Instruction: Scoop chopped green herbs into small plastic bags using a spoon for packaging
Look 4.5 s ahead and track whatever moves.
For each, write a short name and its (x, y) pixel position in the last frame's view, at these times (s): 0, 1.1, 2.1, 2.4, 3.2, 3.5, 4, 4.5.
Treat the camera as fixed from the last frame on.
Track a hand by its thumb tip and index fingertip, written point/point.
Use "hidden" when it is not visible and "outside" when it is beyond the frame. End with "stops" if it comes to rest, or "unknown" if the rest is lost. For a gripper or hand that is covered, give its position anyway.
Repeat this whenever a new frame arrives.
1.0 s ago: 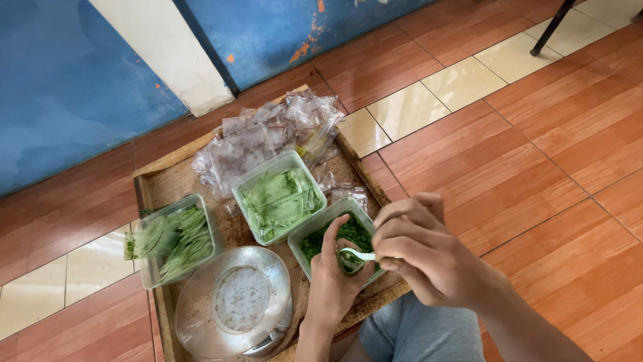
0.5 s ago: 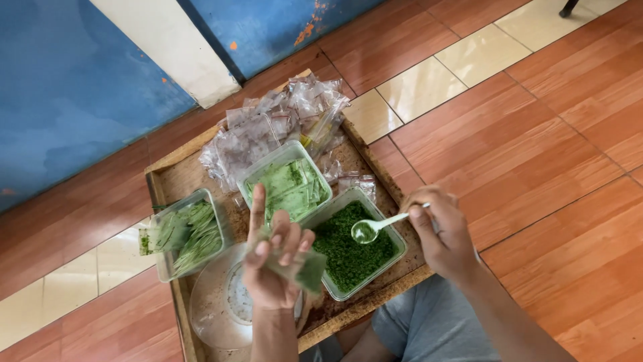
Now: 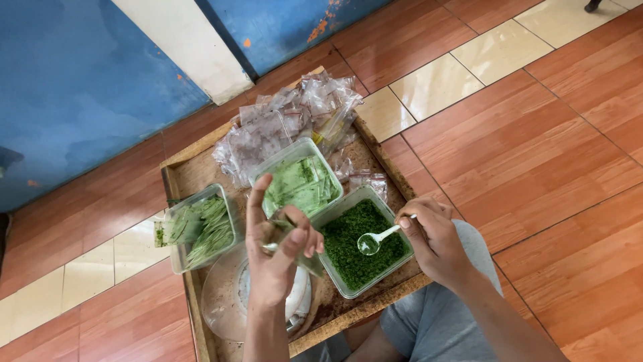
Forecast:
small white plastic spoon: (385, 234) (377, 246) (373, 252) (373, 248) (376, 244) stops
small clear plastic bag of chopped herbs: (296, 249) (284, 253) (359, 250) (355, 250) (299, 276) (315, 246) (318, 249) (296, 279)
left hand: (303, 233)/(267, 178) (314, 244)/(265, 206) (391, 256)/(341, 194) (384, 253)/(337, 195) (277, 251)/(263, 192) (333, 248)/(278, 198) (323, 285)/(298, 247) (295, 311)/(279, 285)
right hand: (401, 221)/(397, 227) (393, 221)/(388, 232) (393, 260)/(389, 262) (394, 248)/(392, 258) (358, 299)/(355, 264) (339, 271)/(336, 258) (339, 272)/(341, 263) (310, 309)/(309, 282)

